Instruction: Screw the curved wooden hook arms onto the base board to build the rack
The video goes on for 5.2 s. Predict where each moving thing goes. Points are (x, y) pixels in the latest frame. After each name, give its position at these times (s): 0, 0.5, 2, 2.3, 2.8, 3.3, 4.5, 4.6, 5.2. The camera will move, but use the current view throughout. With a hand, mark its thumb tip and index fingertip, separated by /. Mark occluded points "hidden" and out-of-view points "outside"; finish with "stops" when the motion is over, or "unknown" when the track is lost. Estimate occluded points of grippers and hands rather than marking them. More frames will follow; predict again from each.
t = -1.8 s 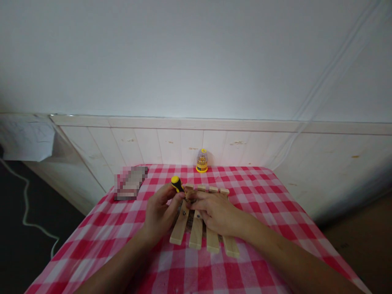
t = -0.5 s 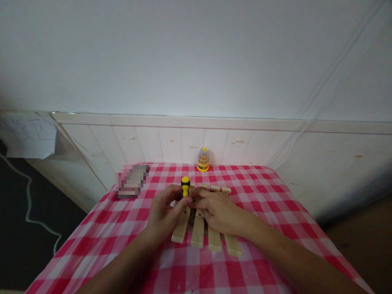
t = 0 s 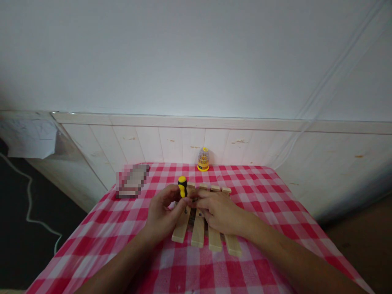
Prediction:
yellow and black screwdriver: (183, 187) (179, 182) (184, 185) (180, 185) (182, 188) (183, 187) (183, 183) stops

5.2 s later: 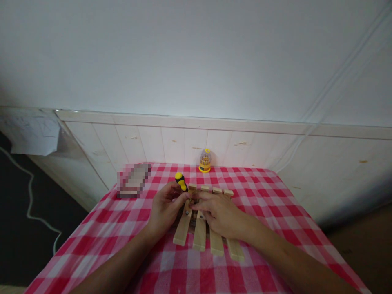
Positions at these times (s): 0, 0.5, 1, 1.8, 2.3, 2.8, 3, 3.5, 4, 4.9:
yellow and black screwdriver: (182, 183) (190, 184) (188, 184) (182, 187) (189, 192) (187, 187) (178, 181) (183, 183) (184, 184) (187, 184)
left hand: (190, 192)/(185, 191) (191, 193)/(192, 190) (189, 191)/(194, 193) (189, 198)/(183, 199) (193, 203)/(187, 200) (189, 197)/(193, 197) (189, 189)/(188, 189) (190, 192)/(189, 190) stops

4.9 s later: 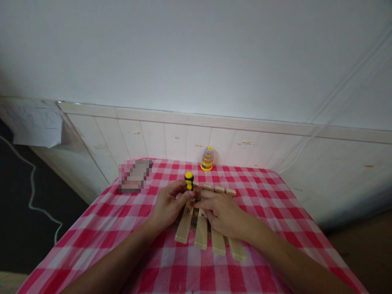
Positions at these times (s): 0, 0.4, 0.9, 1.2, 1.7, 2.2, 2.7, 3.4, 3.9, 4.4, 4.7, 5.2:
yellow and black screwdriver: (189, 182) (189, 182) (188, 184) (189, 185) (191, 188) (193, 187) (181, 181) (184, 183) (190, 183) (190, 182) (187, 181) (187, 184)
left hand: (193, 191)/(194, 189) (192, 190)/(196, 189) (195, 199)/(188, 196) (194, 200)/(188, 196) (196, 203)/(188, 198) (195, 200)/(194, 200) (192, 192)/(187, 190) (194, 192)/(187, 190) (194, 193)/(193, 190) (193, 191)/(195, 190) (194, 196)/(190, 191) (195, 200)/(188, 195)

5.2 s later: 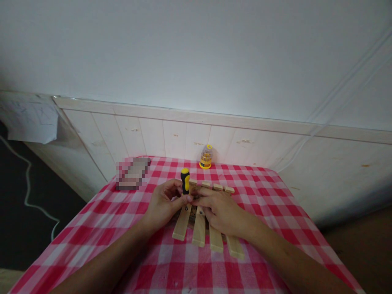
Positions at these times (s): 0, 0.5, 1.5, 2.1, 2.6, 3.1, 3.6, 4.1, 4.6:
yellow and black screwdriver: (186, 181) (189, 184) (182, 173) (190, 136) (178, 173) (178, 188) (181, 187) (187, 190) (188, 189)
left hand: (194, 197)/(186, 193) (195, 200)/(187, 195) (191, 186)/(187, 184) (200, 147)/(193, 126) (187, 177)/(178, 167) (181, 194)/(176, 177) (182, 195)/(181, 176) (191, 197)/(183, 178) (188, 195)/(189, 175)

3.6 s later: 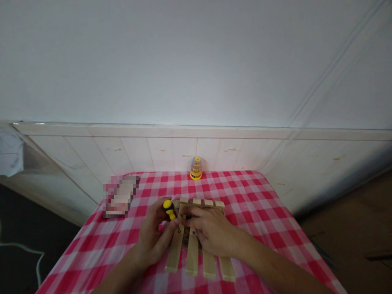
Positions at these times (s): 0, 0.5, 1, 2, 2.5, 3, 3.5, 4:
yellow and black screwdriver: (170, 211) (177, 214) (178, 213) (179, 217) (177, 215) (172, 204) (175, 208) (175, 208)
left hand: (173, 219)/(169, 200) (182, 220)/(172, 202) (178, 219)/(178, 198) (177, 222)/(182, 205) (175, 221)/(178, 202) (173, 210)/(165, 190) (177, 212)/(172, 198) (174, 213)/(172, 197)

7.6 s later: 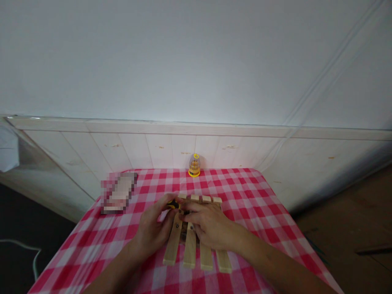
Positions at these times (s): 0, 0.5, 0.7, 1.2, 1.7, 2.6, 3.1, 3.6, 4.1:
yellow and black screwdriver: (175, 206) (172, 199) (175, 204) (175, 210) (174, 212) (167, 199) (171, 202) (171, 203) (167, 206)
left hand: (172, 209)/(175, 196) (174, 207)/(168, 187) (177, 211)/(173, 191) (178, 218)/(174, 200) (175, 217)/(174, 202) (173, 206)/(165, 190) (177, 209)/(164, 194) (174, 210)/(166, 195) (171, 212)/(162, 195)

